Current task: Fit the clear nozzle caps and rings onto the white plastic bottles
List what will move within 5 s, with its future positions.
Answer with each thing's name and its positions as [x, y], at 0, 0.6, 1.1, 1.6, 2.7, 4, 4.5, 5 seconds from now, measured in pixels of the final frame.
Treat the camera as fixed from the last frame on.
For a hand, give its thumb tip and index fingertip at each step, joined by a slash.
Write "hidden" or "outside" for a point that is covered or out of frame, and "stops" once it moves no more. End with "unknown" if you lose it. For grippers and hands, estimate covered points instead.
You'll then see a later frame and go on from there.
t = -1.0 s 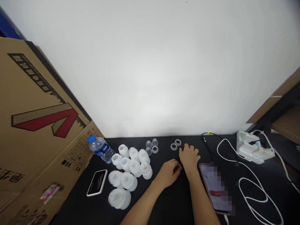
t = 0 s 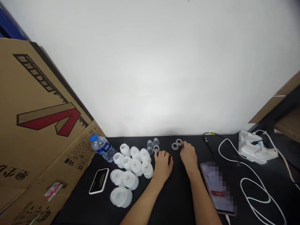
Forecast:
translucent screw ring: [156, 148] [162, 150] [166, 152] [170, 161] [163, 147] [163, 148] [164, 149] [165, 150]
clear nozzle tip: hidden [177, 155] [176, 154] hidden [168, 144] [165, 147] stops
left hand: [170, 158]/[172, 158] [164, 157]/[168, 146] [165, 155]/[169, 149] [172, 161]/[173, 154] [160, 147]/[161, 143] [165, 148]/[166, 146] [165, 149]/[167, 147] [167, 149]/[168, 148]
right hand: [185, 148]/[181, 144] [177, 143]/[176, 144] [177, 145]/[179, 147] [177, 147]/[178, 151] [169, 145]/[169, 146] [166, 148]/[166, 149] [167, 150]/[167, 149] [169, 150]/[168, 149]

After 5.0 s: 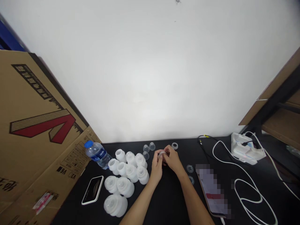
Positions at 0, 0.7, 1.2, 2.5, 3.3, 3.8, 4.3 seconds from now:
right hand: [164, 154]/[164, 153] [163, 152]/[162, 153] [161, 151]/[159, 152] stops

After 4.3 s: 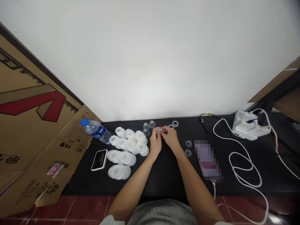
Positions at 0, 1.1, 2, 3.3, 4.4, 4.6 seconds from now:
translucent screw ring: [159, 131] [159, 131] [166, 130] [165, 130] [165, 133] [165, 133]
clear nozzle tip: [160, 129] [159, 130] [166, 128] stops
left hand: [160, 130]/[161, 129] [157, 130]/[159, 128] [165, 130]/[164, 129] [168, 134]/[163, 129] [162, 130]/[165, 129] [164, 130]/[167, 133]
right hand: [161, 132]/[159, 131] [160, 126]/[160, 128] [166, 122]/[166, 126] [165, 123]/[167, 129] [165, 123]/[165, 128] [163, 124]/[164, 129]

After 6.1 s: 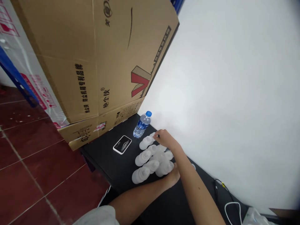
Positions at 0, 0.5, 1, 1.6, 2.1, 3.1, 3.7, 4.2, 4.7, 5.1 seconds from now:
translucent screw ring: hidden [183, 168] [179, 162] [177, 158] stops
clear nozzle tip: hidden [184, 164] [180, 159] [178, 156] hidden hidden hidden hidden hidden hidden
white plastic bottle: [151, 138] [178, 142] [190, 171] [181, 167] [184, 167] stops
left hand: [189, 163]/[185, 166] [184, 162]/[185, 167] [183, 159]/[180, 161] [179, 155]/[180, 156] [179, 155]/[179, 153] [180, 157]/[178, 159] stops
right hand: [154, 137]/[154, 138] [184, 140]/[183, 142] [195, 169]/[199, 165] [181, 171]/[183, 162] [188, 170]/[189, 166] [196, 171]/[185, 168] [195, 171]/[189, 167] [194, 170]/[190, 167] [192, 170]/[190, 167] [190, 170]/[188, 168]

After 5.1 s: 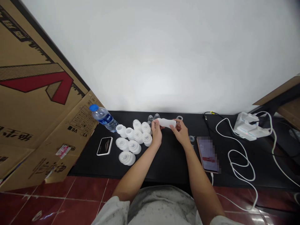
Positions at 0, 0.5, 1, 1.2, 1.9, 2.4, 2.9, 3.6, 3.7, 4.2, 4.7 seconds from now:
translucent screw ring: [158, 122] [158, 122] [159, 123] [159, 122] [162, 125] [160, 123] [167, 125] [172, 123] [173, 123] [175, 123] [177, 125]
clear nozzle tip: hidden hidden hidden hidden hidden hidden [167, 121] [173, 121] [173, 121] hidden hidden
white plastic bottle: [168, 123] [168, 124] [167, 126] [168, 125] [168, 129] [168, 127] [167, 136] [171, 132] stops
left hand: [156, 120]/[160, 121] [157, 120]/[160, 122] [158, 120]/[160, 123] [157, 119]/[161, 120] [163, 121]/[166, 123] [160, 119]/[163, 120] [159, 120]/[166, 118] [168, 122]/[172, 124] [168, 122]/[172, 124] [169, 123]/[171, 124] [172, 124]/[173, 125]
right hand: [171, 125]/[172, 123] [170, 125]/[172, 123] [171, 123]/[174, 133] [170, 124]/[171, 127] [172, 123]/[171, 130] [171, 123]/[169, 126] [172, 123]/[169, 126] [175, 123]/[171, 120] [175, 123]/[171, 120] [179, 120]/[172, 120] [180, 120]/[176, 121]

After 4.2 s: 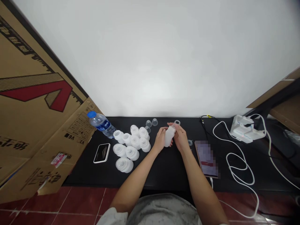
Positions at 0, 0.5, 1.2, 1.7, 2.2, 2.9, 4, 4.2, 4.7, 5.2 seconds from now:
translucent screw ring: [172, 128] [174, 130] [169, 129] [160, 124] [157, 124] [168, 128] stops
clear nozzle tip: hidden hidden hidden [160, 120] [156, 121] [168, 122] stops
white plastic bottle: [169, 137] [170, 138] [169, 136] [160, 131] [159, 133] [167, 138] stops
clear dome cap: [155, 122] [155, 122] [155, 122] [155, 122] [163, 123] [175, 124] [165, 123] stops
left hand: [166, 127]/[168, 129] [169, 129]/[171, 130] [164, 128]/[168, 129] [160, 130]/[161, 126] [155, 128]/[161, 127] [166, 128]/[166, 123] [158, 126]/[163, 126] [155, 128]/[162, 126] [162, 134]/[166, 125] [159, 131]/[163, 124]
right hand: [175, 124]/[170, 125] [177, 124]/[174, 125] [172, 126]/[169, 124] [167, 126]/[164, 120] [158, 130]/[156, 128] [180, 120]/[175, 123] [160, 135]/[166, 119] [160, 131]/[166, 119] [163, 129]/[169, 118] [161, 132]/[166, 119]

